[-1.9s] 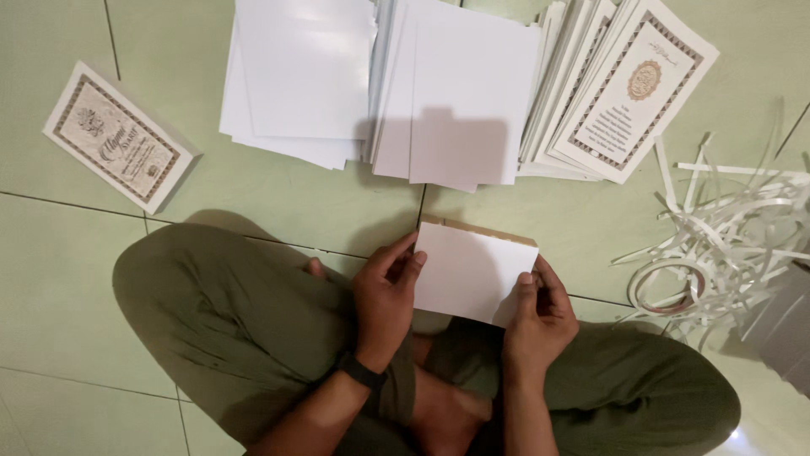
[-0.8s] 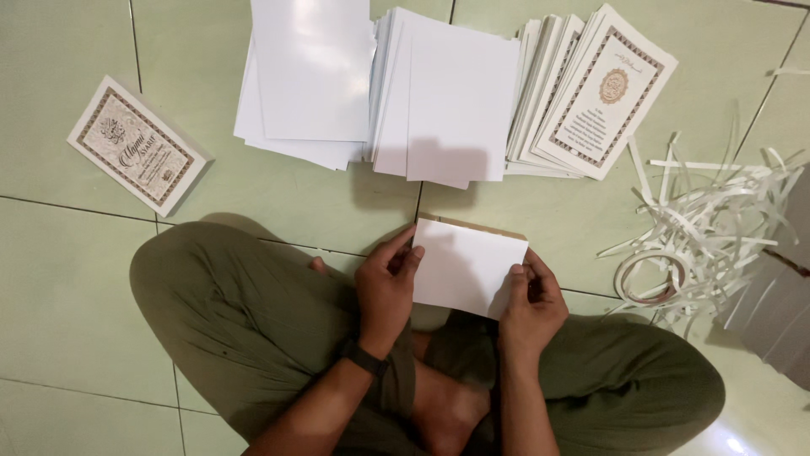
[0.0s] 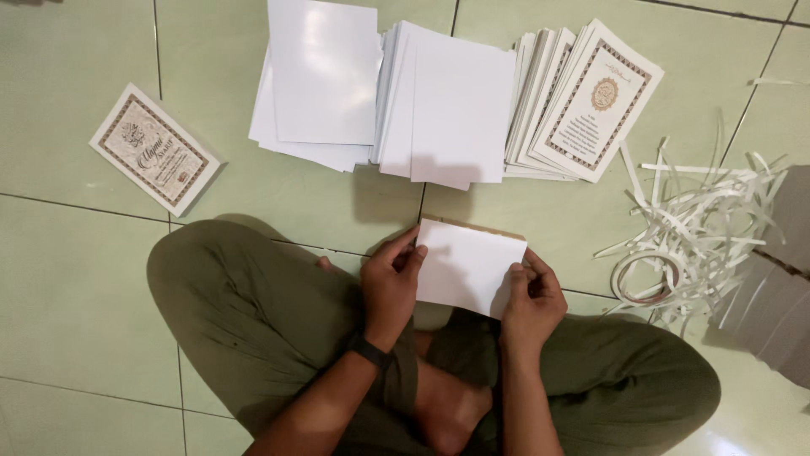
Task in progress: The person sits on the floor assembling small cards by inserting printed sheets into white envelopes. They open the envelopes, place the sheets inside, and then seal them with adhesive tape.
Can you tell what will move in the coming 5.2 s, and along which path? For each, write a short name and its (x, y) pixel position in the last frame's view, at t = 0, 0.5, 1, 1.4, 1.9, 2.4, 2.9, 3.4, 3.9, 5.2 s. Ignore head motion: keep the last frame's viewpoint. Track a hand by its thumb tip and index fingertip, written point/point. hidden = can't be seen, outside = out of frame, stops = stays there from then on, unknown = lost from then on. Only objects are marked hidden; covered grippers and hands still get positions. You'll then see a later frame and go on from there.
small booklet with ornate cover: (473, 227) (473, 227) (473, 227) (473, 227) (472, 259) (467, 262) (462, 262) (467, 272) (450, 325) (466, 274)
blank white sheet: (470, 269) (469, 269) (468, 267) (469, 266) (467, 269) (462, 270) (459, 273) (460, 292) hidden hidden
left hand: (420, 248)/(416, 227) (419, 249)/(415, 228) (421, 250)/(416, 228) (421, 250)/(416, 225) (431, 240)/(414, 218) (448, 231)/(419, 227) (431, 226)/(421, 227) (416, 252)/(416, 242) (439, 331)/(436, 284) (415, 254)/(408, 242)
right hand: (517, 267)/(526, 253) (519, 268)/(526, 253) (517, 266)/(525, 252) (520, 268)/(531, 252) (503, 262)/(535, 252) (467, 236)/(531, 235) (513, 244)/(529, 243) (497, 313)/(529, 294) (420, 402)/(423, 391) (503, 289)/(519, 275)

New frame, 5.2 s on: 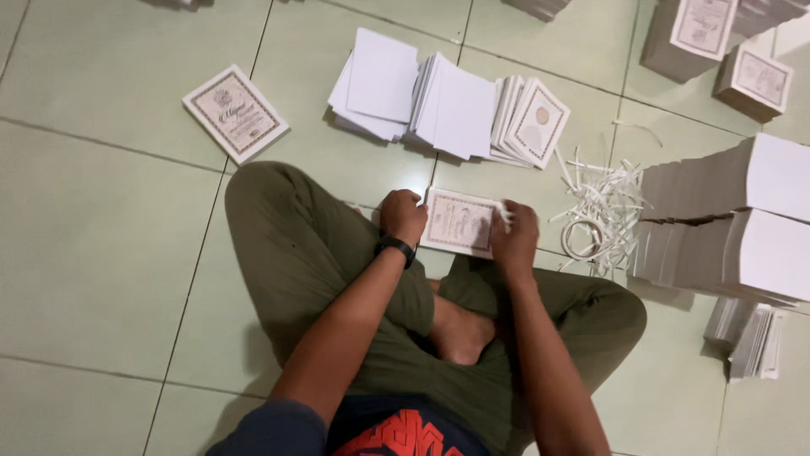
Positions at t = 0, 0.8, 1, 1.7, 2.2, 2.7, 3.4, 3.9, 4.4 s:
printed sheet with gold medallion: (537, 123) (537, 123) (537, 123) (537, 123) (537, 123) (537, 123) (537, 123) (544, 138) (497, 245)
left hand: (426, 206)/(419, 201) (417, 201)/(424, 206) (418, 202)/(423, 208) (425, 208)/(424, 205) (428, 211)/(429, 212) (462, 162)/(475, 134) (445, 151)/(448, 147) (431, 199)/(437, 186) (508, 251)/(513, 221)
right hand: (497, 211)/(506, 201) (435, 185)/(441, 191) (433, 186)/(438, 192) (445, 179)/(450, 178) (645, 214)/(633, 218) (603, 218)/(605, 215) (550, 191)/(556, 167) (553, 178)/(552, 161) (494, 267)/(514, 271)

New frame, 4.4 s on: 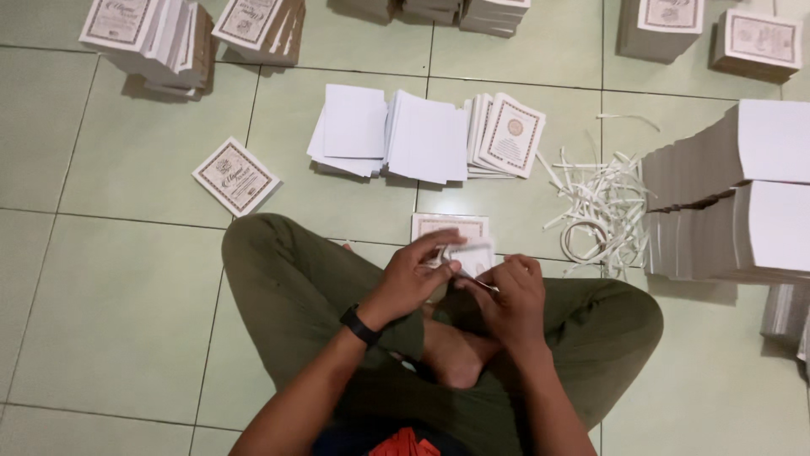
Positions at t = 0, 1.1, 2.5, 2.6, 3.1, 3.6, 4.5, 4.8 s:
printed sheet with gold medallion: (470, 260) (457, 280) (463, 260) (463, 259) (461, 258) (458, 252) (456, 246) (456, 244)
left hand: (456, 264)/(459, 234) (408, 251)/(412, 237) (419, 241)/(412, 230) (418, 240)/(412, 230) (416, 238)/(409, 228) (416, 226)/(414, 220) stops
right hand: (461, 282)/(480, 282) (485, 271)/(494, 249) (483, 250)/(498, 236) (481, 249)/(497, 235) (481, 249)/(497, 237) (485, 242)/(493, 230) stops

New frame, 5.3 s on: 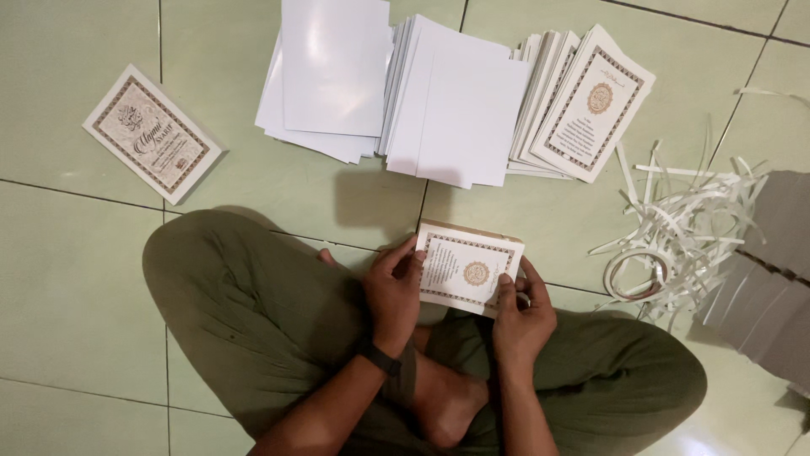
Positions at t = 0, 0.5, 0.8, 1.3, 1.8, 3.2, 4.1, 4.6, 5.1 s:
printed sheet with gold medallion: (467, 270) (468, 268) (467, 269) (467, 270) (467, 269) (454, 307) (461, 305) (453, 313) (458, 299)
left hand: (422, 252)/(416, 236) (420, 250)/(415, 234) (421, 251)/(414, 235) (420, 251)/(415, 236) (420, 251)/(415, 236) (446, 256)/(417, 247) (426, 259)/(410, 254) (444, 258)/(417, 265) (431, 246)/(414, 258)
right hand: (505, 279)/(522, 264) (507, 277)/(524, 261) (506, 276)/(523, 261) (507, 276)/(522, 260) (506, 276)/(521, 260) (460, 248)/(525, 250) (521, 265)/(532, 260) (459, 250)/(517, 261) (508, 245)/(526, 251)

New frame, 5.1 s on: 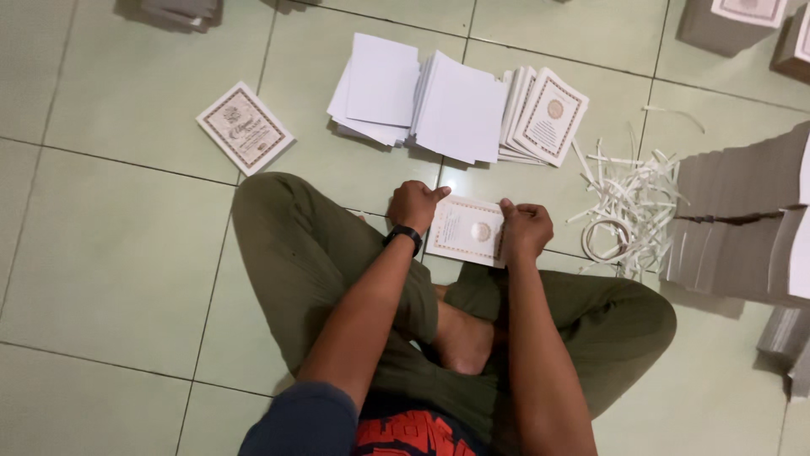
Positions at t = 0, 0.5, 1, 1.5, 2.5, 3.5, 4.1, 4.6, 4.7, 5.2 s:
roll of double-sided tape: (606, 241) (606, 241) (606, 241) (614, 211) (502, 195) (480, 240) (494, 243) (496, 246) (498, 248) (508, 247)
left hand: (447, 191)/(433, 204) (419, 189)/(420, 198) (421, 201)/(423, 206) (421, 190)/(425, 185) (497, 203)/(491, 177) (465, 243)/(463, 216) (474, 254)/(476, 237) (464, 257)/(466, 258) (461, 251)/(471, 247) (470, 262)/(475, 257)
right hand: (502, 204)/(516, 211) (517, 212)/(524, 217) (550, 215)/(553, 211) (621, 229)/(624, 228) (642, 231)/(646, 226) (557, 252)/(555, 231) (480, 270)/(486, 255) (480, 273)/(483, 258) stops

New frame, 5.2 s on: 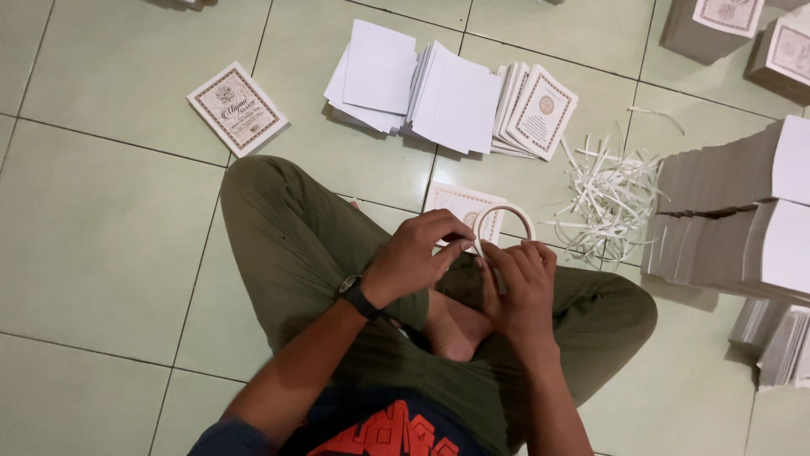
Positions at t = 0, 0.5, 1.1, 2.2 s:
roll of double-sided tape: (504, 233) (503, 239) (519, 253) (514, 271)
left hand: (468, 243)/(474, 238) (468, 246)/(471, 241) (467, 262)/(470, 262) (465, 301)/(473, 299)
right hand: (480, 259)/(482, 244) (483, 264)/(486, 250) (491, 277)/(488, 271) (498, 310)/(499, 298)

